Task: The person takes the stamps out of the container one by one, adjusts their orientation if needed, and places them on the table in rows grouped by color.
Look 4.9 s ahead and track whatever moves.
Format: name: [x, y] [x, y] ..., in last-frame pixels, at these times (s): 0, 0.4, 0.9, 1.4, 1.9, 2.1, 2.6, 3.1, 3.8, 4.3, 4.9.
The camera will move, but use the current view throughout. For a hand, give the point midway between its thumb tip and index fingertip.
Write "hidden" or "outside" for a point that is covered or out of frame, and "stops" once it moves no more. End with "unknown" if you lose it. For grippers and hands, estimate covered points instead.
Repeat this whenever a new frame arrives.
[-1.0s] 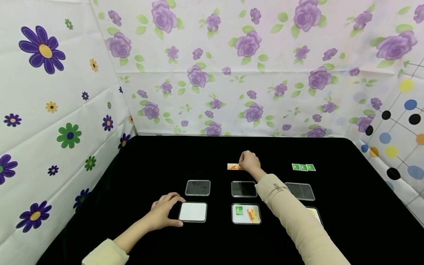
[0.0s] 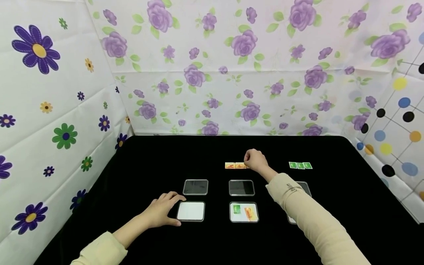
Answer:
left hand: [181, 209] [184, 208] [195, 204] [208, 204] [225, 205] [228, 206] [230, 210] stops
right hand: [243, 161] [248, 162] [251, 166] [253, 179] [255, 189] [255, 191] [247, 200] [239, 204] [235, 205] stops

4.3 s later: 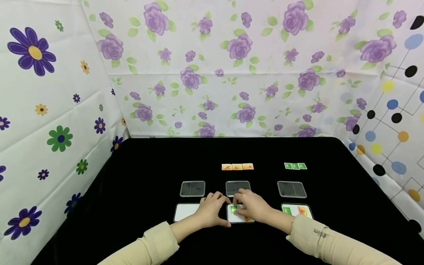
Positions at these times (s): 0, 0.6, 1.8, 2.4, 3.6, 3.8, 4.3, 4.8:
green stamp: [235, 210] [234, 209] [235, 209] [235, 208] [235, 207] [237, 205] [242, 200] [253, 192]
right hand: [232, 207] [232, 207] [233, 205] [234, 205] [235, 202] [236, 201] [242, 196] [253, 188]

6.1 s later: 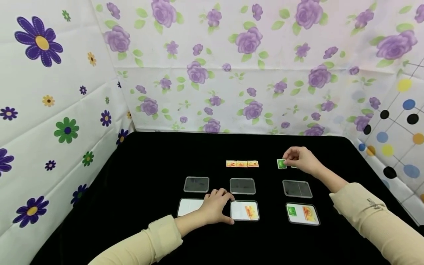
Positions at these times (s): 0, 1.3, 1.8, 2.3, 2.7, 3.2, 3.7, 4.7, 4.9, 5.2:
right hand: [280, 161] [281, 156] [281, 161] [282, 160] [285, 160] [285, 160] [285, 161] [280, 163] [278, 164] [272, 168]

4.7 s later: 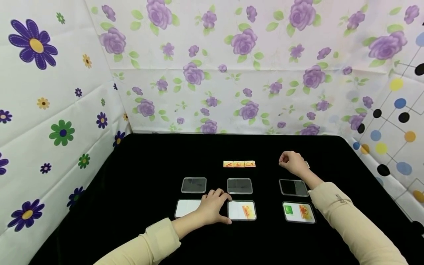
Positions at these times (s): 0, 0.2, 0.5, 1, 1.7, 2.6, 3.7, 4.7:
right hand: [276, 162] [274, 163] [269, 168] [256, 182] [246, 198] [244, 206] stops

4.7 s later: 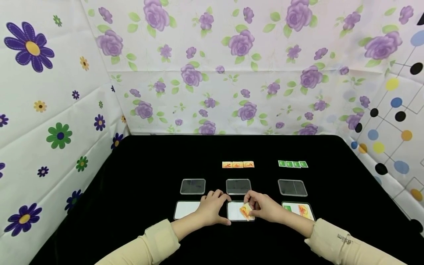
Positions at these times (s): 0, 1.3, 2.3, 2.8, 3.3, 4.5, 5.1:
orange stamp: [246, 211] [252, 198] [260, 182] [260, 175] [264, 171] [259, 165] [259, 164]
right hand: [244, 207] [249, 197] [258, 182] [258, 175] [262, 169] [259, 162] [257, 161]

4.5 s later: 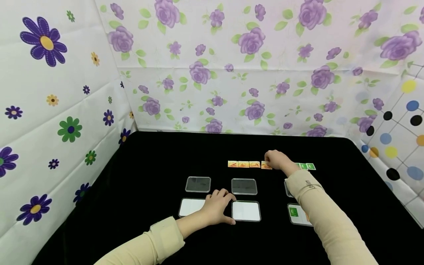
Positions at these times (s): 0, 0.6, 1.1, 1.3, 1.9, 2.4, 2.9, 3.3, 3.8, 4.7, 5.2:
right hand: [265, 163] [263, 162] [264, 160] [263, 159] [261, 160] [261, 161] [260, 162] [261, 163] [265, 166] [270, 175] [273, 182]

